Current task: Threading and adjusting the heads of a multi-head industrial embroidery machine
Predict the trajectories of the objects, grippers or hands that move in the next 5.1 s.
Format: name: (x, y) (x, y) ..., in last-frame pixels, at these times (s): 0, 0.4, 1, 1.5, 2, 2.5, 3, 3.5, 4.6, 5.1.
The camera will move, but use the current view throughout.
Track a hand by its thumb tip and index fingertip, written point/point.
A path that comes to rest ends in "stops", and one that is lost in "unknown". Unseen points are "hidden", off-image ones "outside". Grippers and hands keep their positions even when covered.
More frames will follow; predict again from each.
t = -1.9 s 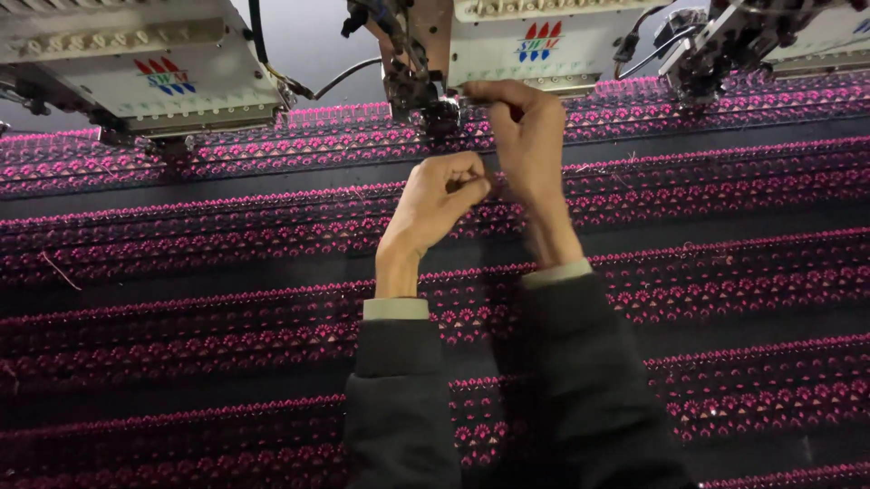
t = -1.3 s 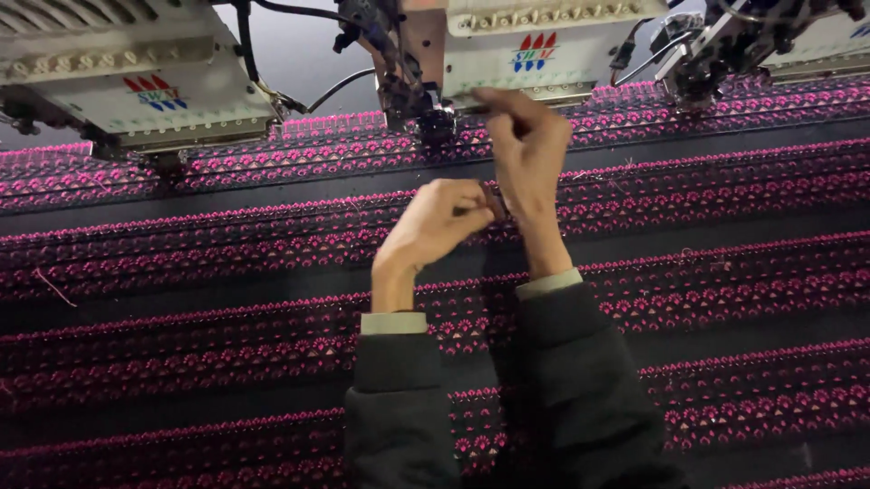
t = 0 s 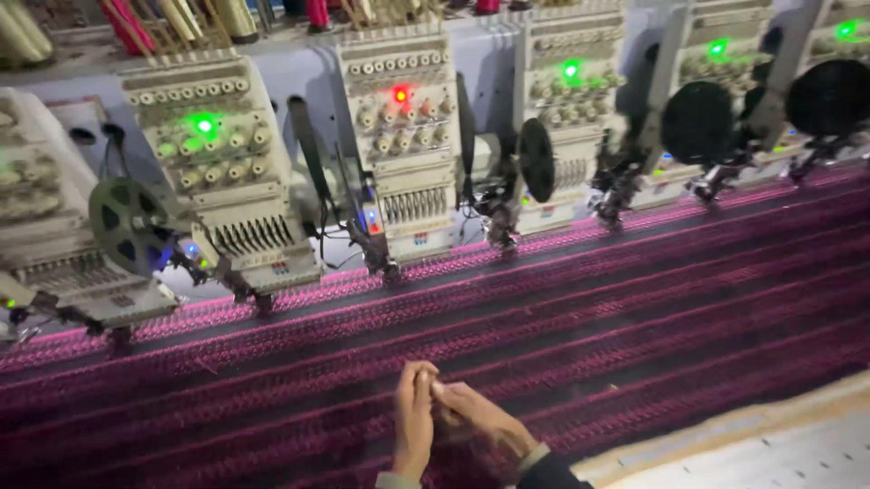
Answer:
left hand: (424, 374)/(436, 378) (487, 482)/(500, 470) outside outside unknown
right hand: (430, 393)/(440, 415) (524, 474)/outside outside unknown

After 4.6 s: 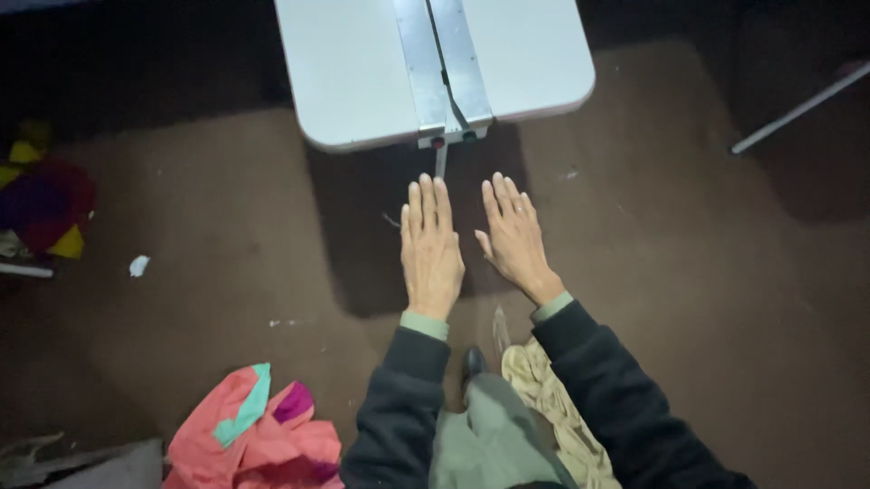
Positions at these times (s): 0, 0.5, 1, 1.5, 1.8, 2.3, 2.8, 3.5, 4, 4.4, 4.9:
left hand: (452, 234)/(439, 177) (463, 226)/(453, 186) (454, 224)/(445, 188) (442, 225)/(439, 185) (450, 197)/(442, 143) (296, 94)/outside (51, 2)/outside outside outside outside outside
right hand: (477, 230)/(484, 180) (471, 206)/(476, 165) (465, 185)/(464, 152) (466, 207)/(460, 170) (449, 193)/(451, 143) (326, 88)/(304, 3) (121, 11)/outside outside outside outside outside

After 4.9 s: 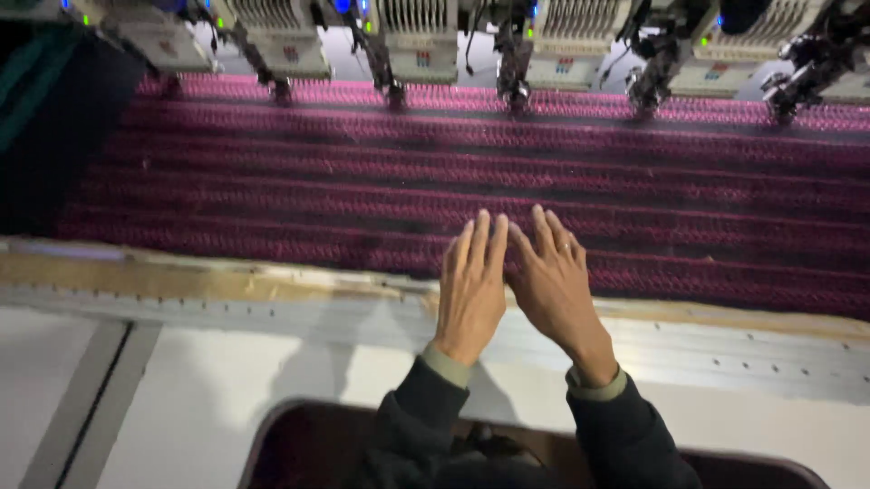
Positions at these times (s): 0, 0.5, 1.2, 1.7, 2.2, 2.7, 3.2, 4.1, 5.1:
loose pink thread strand: hidden (349, 108) (349, 108) (400, 94) hidden hidden hidden hidden (412, 61)
left hand: (496, 271)/(504, 218) (430, 200)/(435, 157) (398, 139)/(405, 125) (406, 103)/(395, 96) (406, 86)/(398, 87) (416, 86)/(408, 73) (441, 66)/(437, 59) (422, 47)/(418, 45) (329, 84)/(326, 86)
right hand: (506, 274)/(510, 226) (437, 206)/(444, 163) (435, 182)/(442, 147) (425, 174)/(427, 139) (421, 125)/(423, 115) (438, 125)/(444, 117) (436, 123)/(442, 110) (434, 123)/(441, 108) (355, 139)/(348, 109)

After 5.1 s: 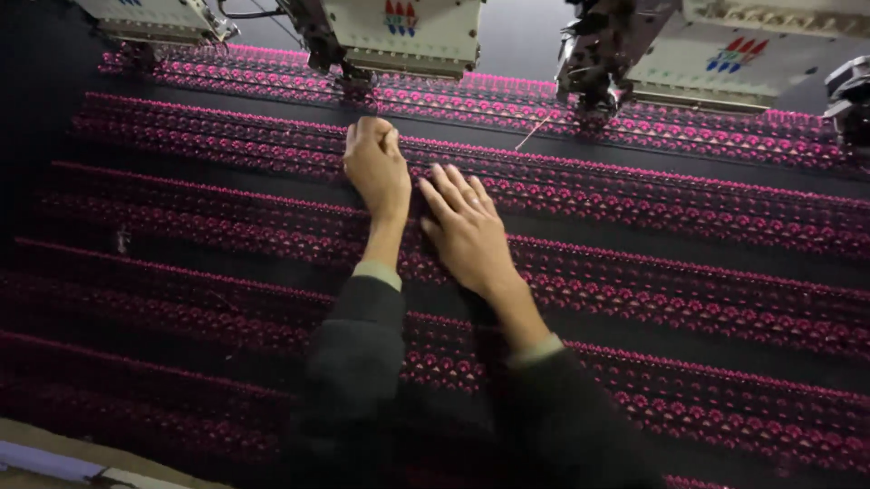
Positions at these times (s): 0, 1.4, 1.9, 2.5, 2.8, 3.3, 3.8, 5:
left hand: (392, 135)/(389, 139) (429, 224)/(436, 234) (429, 173)/(423, 186) (530, 127)/(525, 120) (530, 163)/(521, 159) (403, 225)/(390, 239) (327, 285)/(327, 288) (379, 296)/(366, 283)
right hand: (427, 224)/(422, 184) (433, 178)/(424, 150) (423, 178)/(414, 170) (525, 211)/(530, 207) (551, 203)/(550, 203) (438, 190)/(435, 188) (393, 307)/(381, 285) (435, 335)/(434, 312)

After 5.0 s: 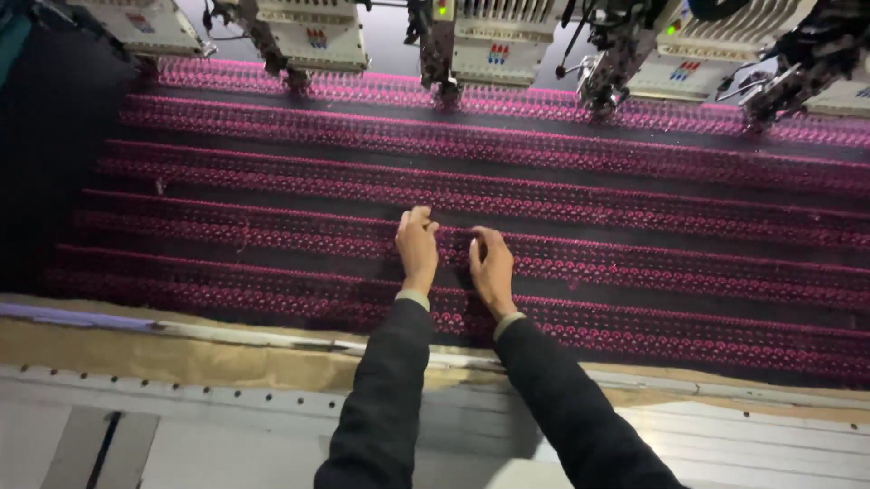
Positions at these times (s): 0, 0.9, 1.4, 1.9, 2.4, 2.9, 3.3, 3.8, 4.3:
left hand: (437, 222)/(429, 214) (434, 198)/(430, 194) (408, 245)/(408, 239) (263, 253)/(263, 246) (202, 233)/(196, 232) (191, 231)/(191, 233) (203, 234)/(188, 228) (182, 229)/(181, 231) (199, 224)/(194, 225)
right hand: (476, 238)/(475, 225) (471, 237)/(473, 222) (439, 242)/(438, 219) (312, 259)/(308, 225) (224, 245)/(216, 221) (221, 240)/(211, 222) stops

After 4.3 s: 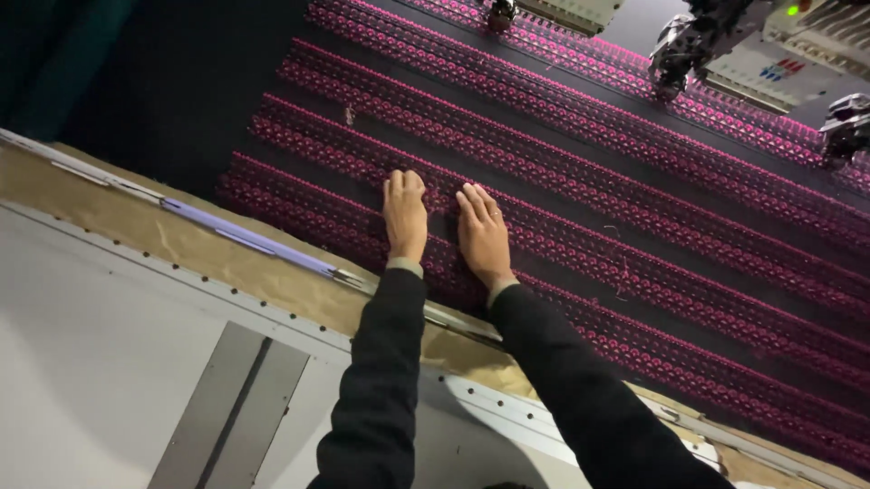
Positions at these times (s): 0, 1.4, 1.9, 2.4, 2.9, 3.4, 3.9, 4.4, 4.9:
left hand: (426, 187)/(421, 186) (430, 172)/(432, 175) (428, 178)/(429, 176) (376, 144)/(374, 142) (349, 104)/(345, 106) (438, 198)/(429, 190) (430, 191)/(424, 195) (415, 180)/(418, 177) (439, 192)/(426, 179)
right hand: (466, 213)/(459, 194) (470, 210)/(462, 191) (468, 207)/(461, 189) (466, 208)/(458, 189) (455, 203)/(451, 184) (469, 205)/(462, 186) (471, 206)/(463, 189) (474, 208)/(468, 188) (477, 228)/(467, 213)

